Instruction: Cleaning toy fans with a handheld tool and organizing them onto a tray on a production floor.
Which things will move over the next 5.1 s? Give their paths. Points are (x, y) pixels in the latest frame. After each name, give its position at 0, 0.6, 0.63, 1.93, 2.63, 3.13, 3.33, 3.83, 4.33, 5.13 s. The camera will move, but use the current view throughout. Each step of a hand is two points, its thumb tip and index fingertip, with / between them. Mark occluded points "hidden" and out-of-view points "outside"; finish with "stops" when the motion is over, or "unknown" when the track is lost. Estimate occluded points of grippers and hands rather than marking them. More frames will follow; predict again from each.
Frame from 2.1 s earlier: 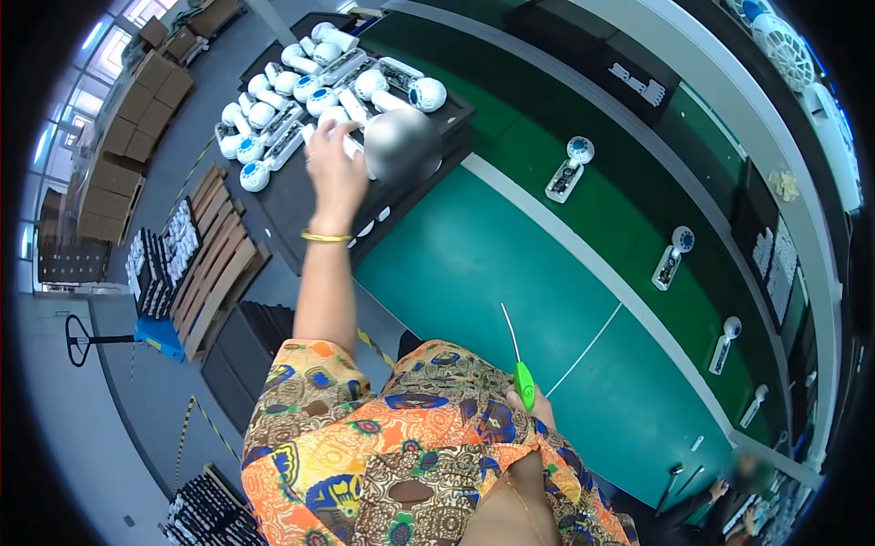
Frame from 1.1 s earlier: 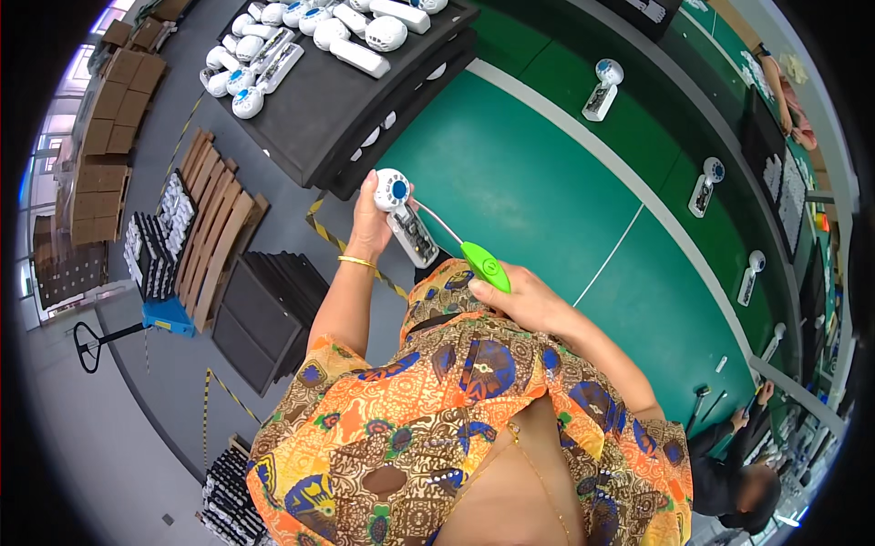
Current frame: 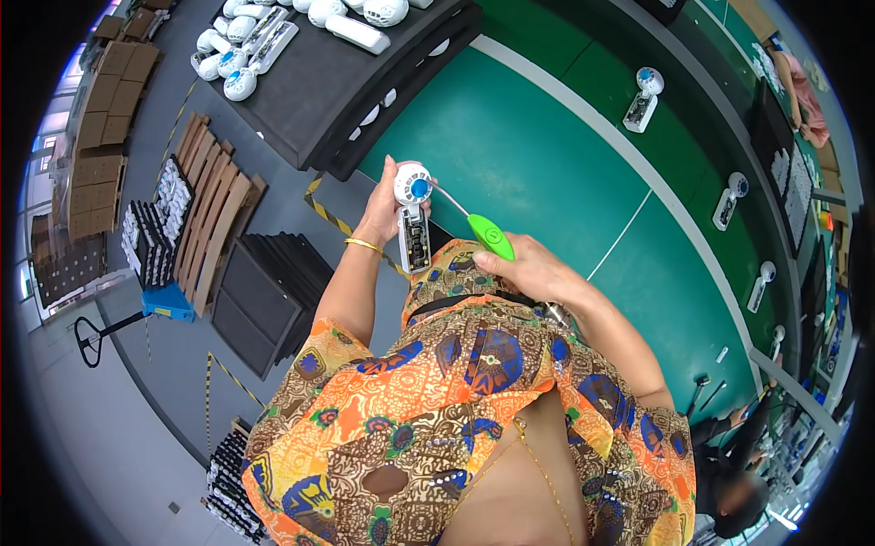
green-handled air blow tool: (489, 236) (478, 278) (477, 279) (558, 235) (522, 242) (498, 232) (502, 233) (499, 233) (504, 247) (489, 251)
white toy fan: (413, 216) (385, 227) (386, 229) (655, 97) stops
white toy fan: (347, 26) (347, 26) (347, 26) (347, 26) (346, 67) (418, 194) (421, 201) (421, 205) (421, 205) (423, 197)
left hand: (387, 158)/(421, 167) (394, 151)/(426, 168) (395, 151)/(427, 168) (554, 15)/outside (339, 63)/(340, 52) (433, 182)/(425, 169) (435, 189)/(423, 172) (433, 194)/(421, 173) (436, 193)/(427, 174) (440, 188)/(437, 170)
right hand: (475, 262)/(487, 258) (474, 307)/(493, 290) (474, 306)/(493, 289) (541, 251)/(540, 246) (508, 266)/(517, 256) (492, 259)/(501, 249) (492, 257)/(502, 249) (490, 259)/(502, 251) (496, 270)/(506, 262) (487, 287)/(490, 266)

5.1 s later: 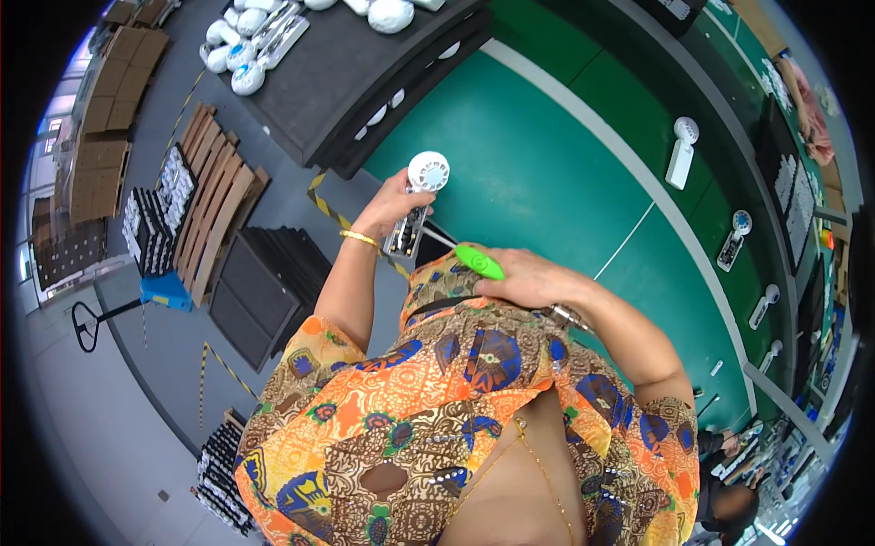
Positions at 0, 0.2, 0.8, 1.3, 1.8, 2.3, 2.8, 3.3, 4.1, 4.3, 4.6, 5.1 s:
green-handled air blow tool: (479, 261) (496, 248) (532, 224) (508, 225) (492, 262) (489, 250) (492, 242) (481, 253) (468, 286) (474, 270) (500, 247) (545, 251)
white toy fan: (416, 203) (440, 167) (730, 199) stops
white toy fan: (377, 11) (377, 11) (377, 11) outside (331, 129) (401, 205) (405, 207) (405, 206) (405, 202) (407, 200) (442, 166) (584, 60)
left hand: (434, 196)/(432, 179) (452, 172)/(450, 159) (566, 35)/(561, 12) (407, 23)/outside (311, 113)/(323, 95) (368, 151)/(418, 165) (388, 154)/(428, 170) (394, 153)/(432, 170) (409, 147)/(439, 171) (415, 143)/(443, 167) (447, 114)/(471, 142) (588, 68)/(589, 31)
right hand: (475, 296)/(479, 276) (492, 271)/(493, 260) (519, 239)/(513, 237) (492, 244)/(492, 240) (473, 290)/(475, 280) (468, 276)/(475, 277) (469, 270)/(479, 271) (465, 277)/(477, 277) (461, 312)/(474, 295) (462, 303)/(477, 288) (492, 274)/(506, 267) (532, 266)/(533, 262)

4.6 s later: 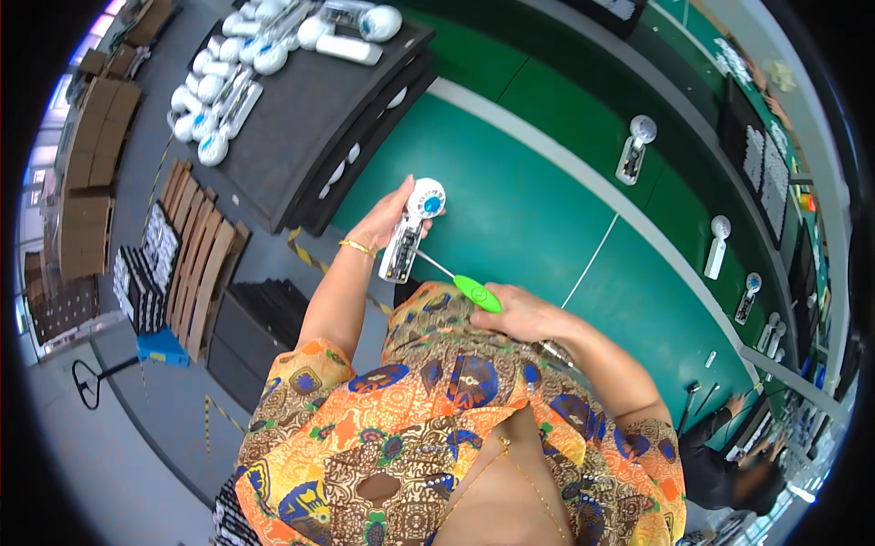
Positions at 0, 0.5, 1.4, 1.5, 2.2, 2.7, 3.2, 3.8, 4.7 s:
green-handled air blow tool: (476, 293) (517, 287) (483, 290) (484, 293) (469, 295) (460, 294) (467, 289) (462, 316) (525, 246)
white toy fan: (413, 229) (531, 101) (579, 115) stops
white toy fan: (338, 44) (338, 44) (347, 53) (331, 74) (389, 253) (391, 266) (393, 271) (391, 265) (451, 167)
left hand: (410, 174)/(436, 196) (536, 102)/(534, 65) (340, 59)/(306, 57) (339, 75)/(320, 64) (399, 239)/(391, 231) (400, 255)/(384, 239) (404, 259)/(385, 240) (403, 256)/(395, 237) (462, 170)/(457, 154)
right hand: (472, 320)/(484, 310) (507, 303)/(507, 299) (473, 312)/(484, 296) (473, 313)/(484, 298) (462, 320)/(466, 309) (454, 321)/(464, 312) (460, 317)/(470, 311) (462, 341)/(469, 331) (511, 278)/(512, 280)

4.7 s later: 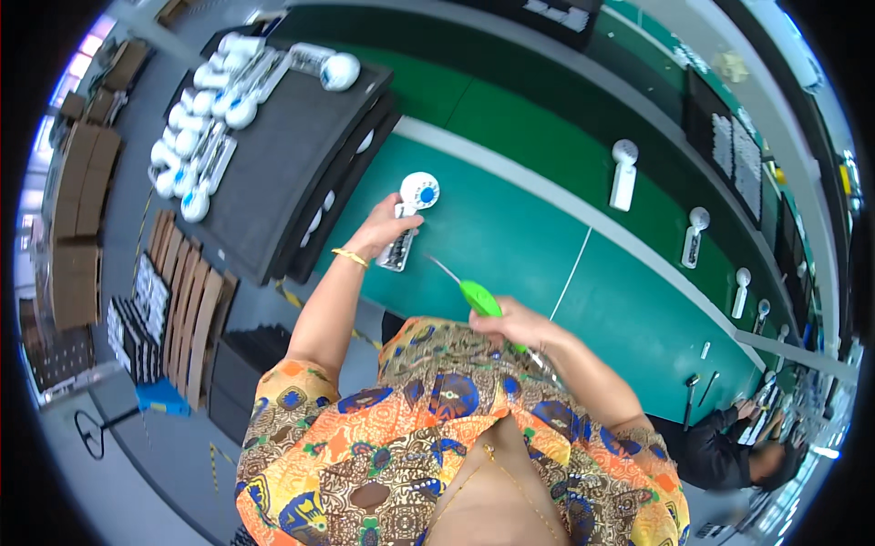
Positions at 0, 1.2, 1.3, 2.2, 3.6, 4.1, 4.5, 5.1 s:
green-handled air blow tool: (480, 299) (425, 290) (430, 311) (391, 348) (365, 376) (444, 342) (433, 347) (392, 322)
white toy fan: (407, 220) (684, 271) stops
white toy fan: (325, 66) (314, 75) (308, 99) (323, 321) (306, 320) (403, 198) (387, 226) (387, 226)
white toy fan: (254, 96) (254, 96) (254, 96) (254, 96) (254, 96) (254, 96) (254, 96) (269, 138)
left hand: (418, 223)/(413, 206) (311, 99)/(323, 70) (299, 121)/(304, 86) (349, 302)/(339, 278) (341, 305)/(340, 273) (450, 180)/(440, 144) (375, 108)/(357, 81) (261, 152)/(233, 131)
right hand: (466, 333)/(469, 334) (416, 322)/(428, 312) (424, 347)/(436, 333) (379, 376)/(394, 367) (361, 396)/(374, 383) (430, 372)/(433, 367) (424, 367)/(425, 360) (378, 348)/(385, 337)

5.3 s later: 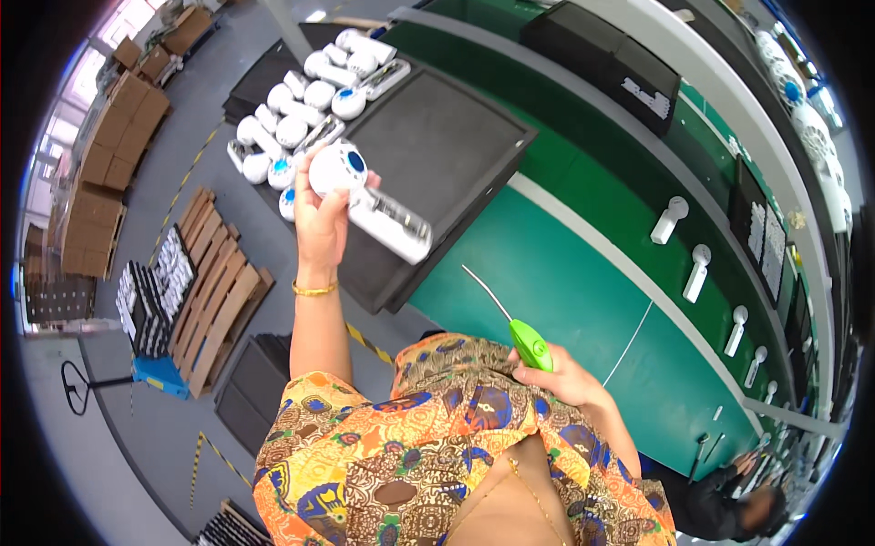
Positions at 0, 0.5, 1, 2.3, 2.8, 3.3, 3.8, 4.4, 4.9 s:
green-handled air blow tool: (530, 344) (520, 386) (501, 375) (596, 343) (574, 345) (559, 343) (612, 371) (553, 337) (552, 341)
white toy fan: (369, 202) (412, 364) (413, 345) (544, 225) (687, 214) stops
white toy fan: (290, 203) (290, 203) (290, 203) (290, 203) (290, 203) (300, 192) (503, 330) (480, 311) (482, 311)
left hand: (356, 182)/(334, 145) (418, 316)/(438, 306) (413, 293)/(437, 293) (555, 197)/(549, 191) (512, 132)/(503, 102) (301, 211)/(262, 203) (499, 274)/(479, 238) (458, 265)/(461, 251) (462, 267)/(466, 257)
right hand: (517, 374)/(514, 358) (511, 420)/(510, 404) (498, 401)/(504, 391) (583, 364)/(579, 361) (568, 371)/(564, 367) (552, 377)/(548, 367) (602, 402)/(594, 387) (547, 366)/(548, 361) (545, 368)/(545, 362)

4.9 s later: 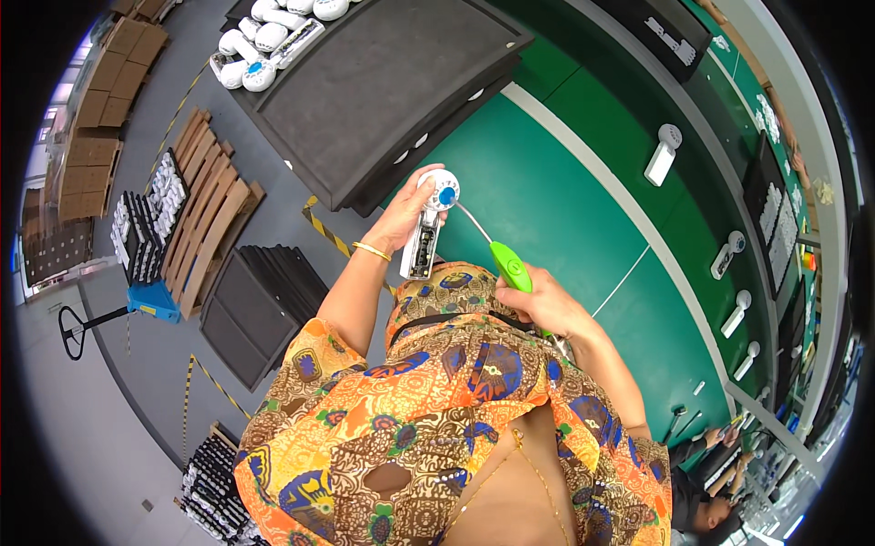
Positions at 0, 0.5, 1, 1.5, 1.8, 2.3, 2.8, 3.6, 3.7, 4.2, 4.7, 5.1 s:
green-handled air blow tool: (510, 268) (492, 291) (538, 261) (582, 247) (548, 254) (504, 258) (510, 262) (491, 263) stops
white toy fan: (429, 222) (432, 215) (487, 169) (641, 91) stops
white toy fan: (279, 57) (279, 57) (279, 57) (279, 57) (279, 57) (240, 48) (415, 195) (422, 209) stops
left hand: (435, 178)/(446, 169) (441, 169)/(453, 165) (504, 129)/(509, 126) (607, 52)/(608, 25) outside (258, 64)/(224, 62) (432, 169)/(422, 132) (439, 186)/(426, 160) stops
right hand: (496, 293)/(500, 288) (489, 319)/(496, 310) (524, 290)/(526, 287) (569, 266)/(567, 264) (537, 271)/(537, 269) (487, 283)/(491, 276) (492, 293)/(493, 278) (478, 293)/(482, 286) stops

